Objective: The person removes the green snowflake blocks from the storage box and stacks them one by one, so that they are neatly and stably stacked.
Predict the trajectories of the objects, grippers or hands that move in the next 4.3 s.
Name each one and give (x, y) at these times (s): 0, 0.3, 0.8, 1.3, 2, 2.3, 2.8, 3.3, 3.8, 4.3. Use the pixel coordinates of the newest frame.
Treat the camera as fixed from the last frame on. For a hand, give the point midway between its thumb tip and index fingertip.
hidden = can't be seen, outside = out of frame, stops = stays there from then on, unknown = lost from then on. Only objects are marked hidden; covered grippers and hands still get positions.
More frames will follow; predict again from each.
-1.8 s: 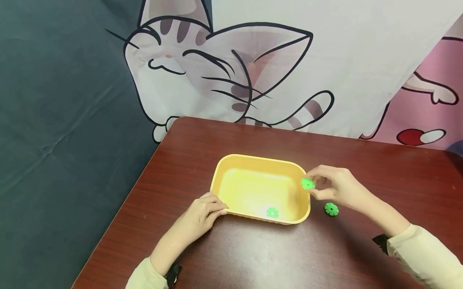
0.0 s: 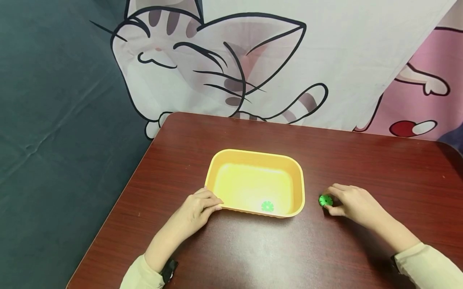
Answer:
green snowflake block: (268, 206) (268, 206) (268, 206) (268, 206) (268, 206) (268, 206) (265, 204) (263, 205) (263, 203) (273, 193)
right hand: (328, 204) (326, 203) (325, 199) (306, 182) (270, 201) (266, 209) (265, 207) (263, 207) (261, 207) (274, 197)

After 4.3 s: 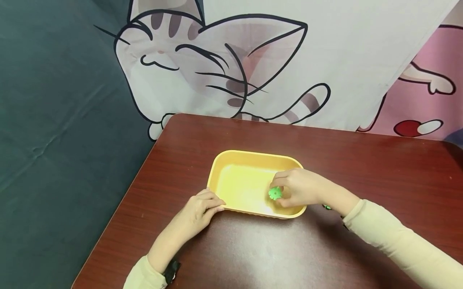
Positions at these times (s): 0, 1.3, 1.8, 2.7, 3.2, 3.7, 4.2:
green snowflake block: (275, 193) (330, 197) (334, 199) (330, 201) (331, 199) (330, 199) hidden
right hand: (276, 198) (331, 201) (335, 204) (331, 206) stops

